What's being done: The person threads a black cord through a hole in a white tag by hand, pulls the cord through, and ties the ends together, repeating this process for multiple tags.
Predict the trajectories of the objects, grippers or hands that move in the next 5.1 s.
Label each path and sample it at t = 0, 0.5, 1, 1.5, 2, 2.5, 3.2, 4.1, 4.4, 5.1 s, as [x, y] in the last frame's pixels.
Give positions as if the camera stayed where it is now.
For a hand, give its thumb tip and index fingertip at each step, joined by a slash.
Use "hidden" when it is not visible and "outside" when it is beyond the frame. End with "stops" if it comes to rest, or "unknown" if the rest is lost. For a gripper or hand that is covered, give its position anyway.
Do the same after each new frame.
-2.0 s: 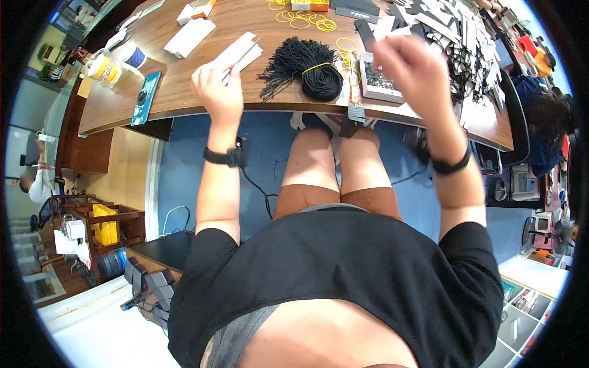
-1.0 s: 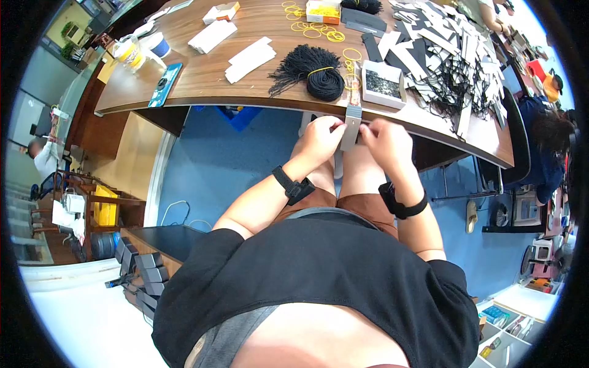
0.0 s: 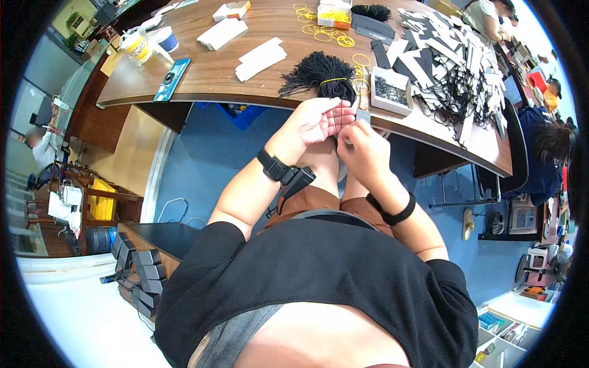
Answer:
black cord: [339, 138] [359, 138] [368, 154] [372, 146] [366, 159] [364, 128] [361, 126] [358, 125] [362, 126] [363, 135]
left hand: [335, 98]/[347, 105] [360, 140]/[365, 150] [366, 161]/[371, 158] [365, 164]/[374, 164] [372, 136]/[382, 136] [359, 128]/[362, 130] [356, 129]/[357, 131] [354, 129]/[357, 128] [358, 132]/[362, 129] [360, 141]/[364, 138]
right hand: [344, 138]/[345, 137] [365, 126]/[353, 131] [375, 138]/[362, 143] [379, 135]/[371, 139] [376, 145]/[378, 136] [392, 98]/[392, 96] [392, 85]/[393, 83] [402, 80]/[405, 70] [388, 128]/[380, 110] [384, 137]/[373, 114]

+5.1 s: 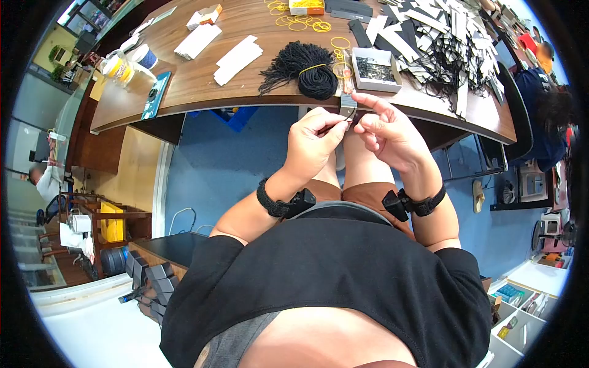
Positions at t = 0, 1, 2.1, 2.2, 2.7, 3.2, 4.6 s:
black cord: [346, 121] [346, 119] [358, 131] [358, 131] [358, 131] [364, 139] [361, 131]
small safety pin: [357, 122] [349, 120] [361, 131] [361, 131] [361, 131] [366, 137] [370, 127]
left hand: [344, 127]/[348, 123] [344, 127]/[346, 126] [355, 136]/[359, 130] [356, 136]/[359, 132] [354, 133]/[359, 132] [363, 138]/[366, 142] [352, 132]/[357, 132]
right hand: [367, 119]/[354, 97] [350, 129]/[352, 118] [367, 132]/[368, 127] [366, 133]/[367, 129] [367, 137]/[367, 132] [369, 136]/[370, 133] [373, 130]/[376, 127]

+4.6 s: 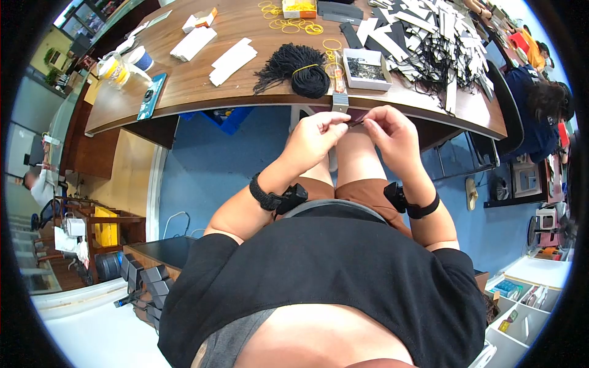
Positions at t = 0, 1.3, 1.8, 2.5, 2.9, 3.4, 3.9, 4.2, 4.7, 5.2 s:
black cord: [353, 125] [345, 140] [348, 140] [353, 135] [352, 140] [351, 131] [356, 123] [364, 127] [369, 128] [359, 132]
small safety pin: [362, 121] hidden [356, 141] [356, 134] [357, 130] [357, 125] [361, 122] [369, 126] [377, 126] hidden
left hand: [345, 127]/[349, 127] [340, 143]/[343, 139] [348, 142]/[351, 140] [356, 138]/[354, 135] [357, 135]/[356, 133] [350, 123]/[352, 125] [353, 123]/[357, 121] [360, 128]/[363, 126] [363, 132]/[365, 129] [347, 128]/[347, 129]
right hand: [364, 124]/[367, 121] [352, 145]/[357, 141] [360, 137]/[359, 145] [362, 133]/[360, 144] [360, 137]/[361, 136] [360, 131]/[361, 124] [365, 127]/[368, 120] [374, 129]/[378, 125] [391, 121]/[383, 122] [374, 136]/[374, 129]

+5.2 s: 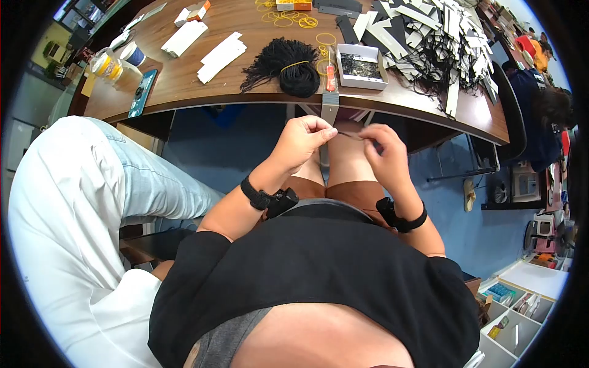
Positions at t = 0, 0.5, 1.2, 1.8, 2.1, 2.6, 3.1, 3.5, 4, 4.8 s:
black cord: [348, 135] [337, 136] [333, 129] [330, 120] [333, 129] [325, 116] [324, 118] [326, 118] [328, 117] [325, 124]
left hand: [335, 132]/[335, 132] [329, 123]/[333, 124] [328, 133]/[328, 130] [316, 118]/[315, 117] [321, 120]/[322, 118] [325, 122]/[325, 122] [327, 124]/[328, 127] [328, 125]/[330, 126] [329, 125]/[331, 127] [324, 132]/[327, 133]
right hand: [365, 140]/[365, 133] [343, 129]/[344, 129] [336, 129]/[339, 119] [349, 112]/[346, 114] [337, 116]/[335, 121] [338, 115]/[338, 106] [337, 115]/[335, 107] [336, 113]/[332, 105] [335, 117]/[334, 108] [333, 115]/[337, 112]

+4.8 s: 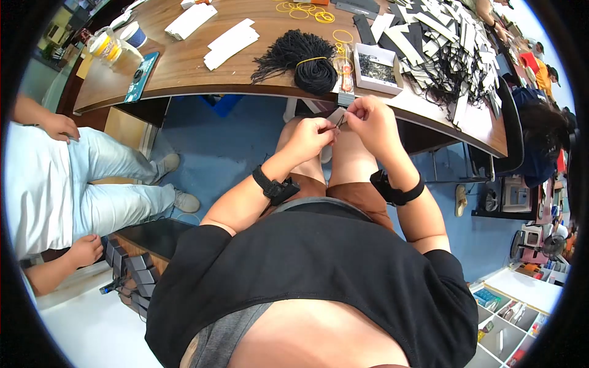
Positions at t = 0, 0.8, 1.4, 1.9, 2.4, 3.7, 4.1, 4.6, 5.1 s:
white paper tag: [336, 119] [349, 140] [344, 123] [340, 130] [340, 129] [340, 116] stops
left hand: [336, 132]/[338, 133] [333, 131]/[334, 134] [340, 135]/[339, 134] [326, 124]/[327, 123] [333, 130]/[332, 129] [332, 124]/[332, 125] [339, 123]/[337, 123] [340, 127]/[338, 128] [340, 127]/[339, 129]
right hand: [349, 117]/[353, 114] [364, 125]/[367, 113] [351, 121]/[353, 110] [348, 118]/[349, 115] [350, 117]/[350, 116] [350, 111]/[351, 112] [351, 113]/[353, 109] stops

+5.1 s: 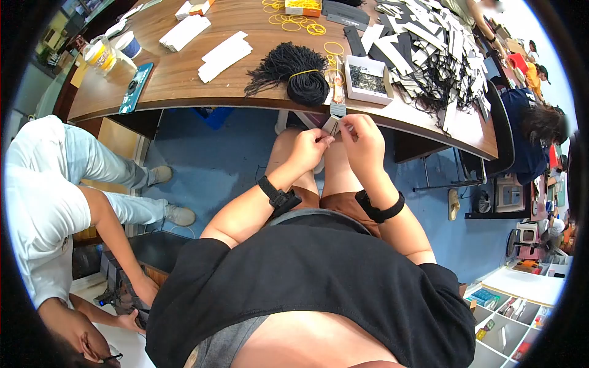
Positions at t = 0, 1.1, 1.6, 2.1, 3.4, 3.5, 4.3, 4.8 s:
white paper tag: [330, 127] [329, 137] [328, 139] [318, 159] [322, 167] [328, 166] [420, 43] hidden
black cord: [333, 132] [328, 136] [331, 136] [345, 136] [361, 139] [374, 136] [444, 68] hidden
left hand: [332, 139]/[331, 140] [328, 141]/[329, 142] [327, 144]/[328, 146] [312, 143]/[312, 148] [336, 147]/[340, 159] [341, 151]/[341, 160] [244, 61]/[235, 50] [216, 70]/[209, 63]
right hand: [343, 125]/[347, 120] [339, 142]/[340, 138] [342, 127]/[340, 128] [367, 135]/[355, 125] [381, 137]/[381, 132] [405, 118]/[397, 124] [439, 65]/[441, 66] [383, 106]/[383, 88]

